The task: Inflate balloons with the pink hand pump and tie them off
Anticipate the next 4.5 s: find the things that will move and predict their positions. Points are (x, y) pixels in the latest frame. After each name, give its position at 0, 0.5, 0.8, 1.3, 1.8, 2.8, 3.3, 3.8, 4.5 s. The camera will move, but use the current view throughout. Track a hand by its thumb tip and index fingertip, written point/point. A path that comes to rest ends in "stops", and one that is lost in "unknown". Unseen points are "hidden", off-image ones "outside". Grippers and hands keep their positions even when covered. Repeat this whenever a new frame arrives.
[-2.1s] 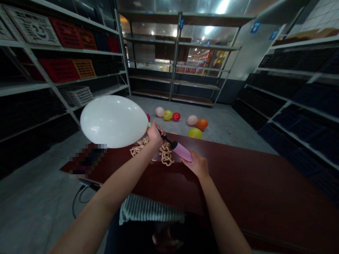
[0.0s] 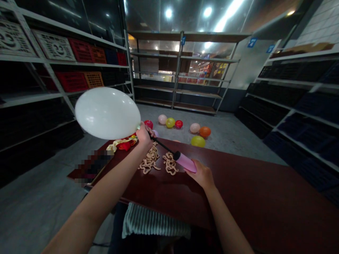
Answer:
white inflated balloon: (108, 113) (134, 117) (150, 119) (133, 122) (107, 119) (139, 121) (127, 110) (112, 108) (138, 110)
pink hand pump: (184, 162) (187, 159) (192, 158) (187, 160) (186, 161) (191, 158) (187, 160) stops

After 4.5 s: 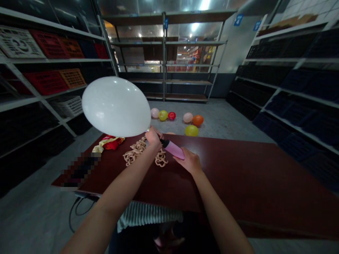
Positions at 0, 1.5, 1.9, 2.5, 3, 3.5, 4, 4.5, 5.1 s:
white inflated balloon: (116, 107) (93, 133) (121, 109) (170, 114) (162, 121) (171, 118) (175, 119) (174, 102) (167, 103)
pink hand pump: (174, 150) (159, 172) (184, 176) (174, 170) stops
tan piece of string: hidden hidden hidden hidden hidden hidden (148, 143) (152, 129) (156, 118)
left hand: (154, 125)/(154, 132) (133, 137)/(135, 150) (138, 138)/(133, 145) unknown
right hand: (175, 156)/(180, 150) (156, 168)/(158, 156) (170, 177)/(170, 168) (163, 151)/(156, 143) (164, 145)/(161, 146) (166, 142)/(165, 143) (169, 139)/(169, 141) (172, 119)/(172, 122) (160, 124)/(158, 125)

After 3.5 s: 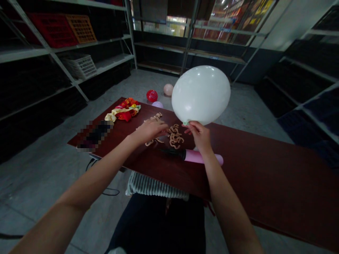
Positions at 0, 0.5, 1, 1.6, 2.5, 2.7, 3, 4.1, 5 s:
white inflated balloon: (201, 95) (206, 97) (218, 70) (208, 70) (199, 81) (184, 88) (184, 80) (211, 67) (198, 91)
tan piece of string: hidden (168, 121) (179, 104) (187, 90) (201, 87) (201, 91) (204, 96) (193, 97) (202, 98)
left hand: (167, 132)/(167, 131) (170, 113)/(167, 114) (192, 84)/(186, 88) (198, 95)/(200, 89) (197, 92)/(203, 92) (196, 98)/(205, 94) (199, 101)/(207, 99) (198, 87)/(197, 90) (199, 92)/(199, 93)
right hand: (188, 124)/(186, 124) (193, 121)/(191, 122) (207, 96)/(203, 100) (188, 100)/(184, 101) (200, 91)/(189, 89) (209, 87)/(193, 86) (207, 88)/(197, 87) (184, 106)/(183, 105) (207, 100)/(211, 109)

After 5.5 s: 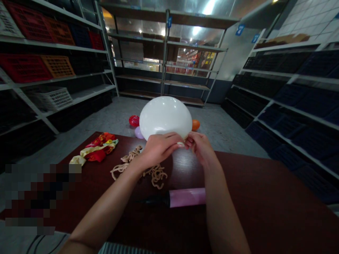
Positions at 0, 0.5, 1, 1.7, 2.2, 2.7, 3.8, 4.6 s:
white inflated balloon: (166, 119) (179, 117) (178, 117) (181, 129) (184, 119) (182, 120) (190, 116) (175, 124)
tan piece of string: (184, 141) (179, 142) (170, 142) (176, 133) (176, 133) (159, 134) (171, 128) (174, 133)
left hand: (181, 144)/(183, 146) (176, 140)/(178, 136) (170, 129)/(168, 132) (172, 128)/(167, 132) (176, 130)/(171, 134) (170, 124)/(157, 126) (175, 129)/(173, 116) (175, 133)/(175, 134)
right hand: (187, 135)/(192, 142) (180, 140)/(181, 146) (173, 137)/(172, 141) (176, 139)/(174, 140) (169, 136)/(170, 139) (168, 134)/(167, 138) (177, 133)/(175, 135) (179, 133)/(176, 135)

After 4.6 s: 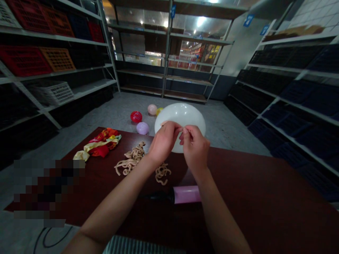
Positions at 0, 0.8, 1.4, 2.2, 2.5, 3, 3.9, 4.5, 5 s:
white inflated balloon: (181, 120) (186, 116) (191, 111) (197, 73) (221, 64) (190, 93) (272, 22) (157, 145) (157, 145)
tan piece of string: (180, 130) (180, 133) (177, 128) (164, 126) (175, 124) (167, 127) (178, 83) hidden hidden
left hand: (180, 129)/(180, 130) (180, 135)/(179, 130) (177, 124)/(175, 127) (158, 109)/(157, 120) (176, 119)/(172, 120) (160, 112)/(162, 120) (187, 92)/(184, 84) (136, 114)/(137, 111) (97, 146)/(100, 142)
right hand: (185, 129)/(181, 131) (184, 131)/(179, 132) (179, 128)/(176, 133) (174, 135)/(172, 141) (181, 131)/(179, 139) (174, 136)/(175, 143) (213, 122)/(205, 124) (196, 142)/(190, 145) unknown

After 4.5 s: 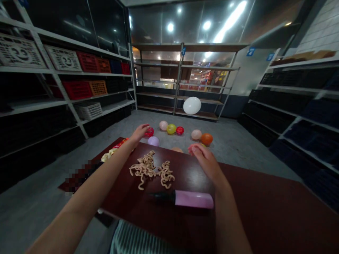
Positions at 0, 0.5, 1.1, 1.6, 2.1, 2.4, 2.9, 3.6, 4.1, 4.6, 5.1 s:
pink hand pump: (187, 199) (183, 193) (180, 187) (180, 183) (186, 176) (182, 181) (186, 176) (179, 182) (175, 190) stops
cream uninflated balloon: hidden hidden (122, 150) (139, 151) (169, 173) (167, 175) (174, 165) (162, 160) (146, 152) (149, 153) (145, 152)
left hand: (150, 127)/(151, 125) (119, 150)/(121, 148) (122, 147)/(121, 147) (142, 143)/(141, 144) (174, 172)/(171, 168) (172, 172)/(172, 169) (172, 168)/(173, 171) (165, 159)/(168, 159) (150, 152)/(149, 146) (152, 152)/(152, 146) (148, 151)/(148, 145)

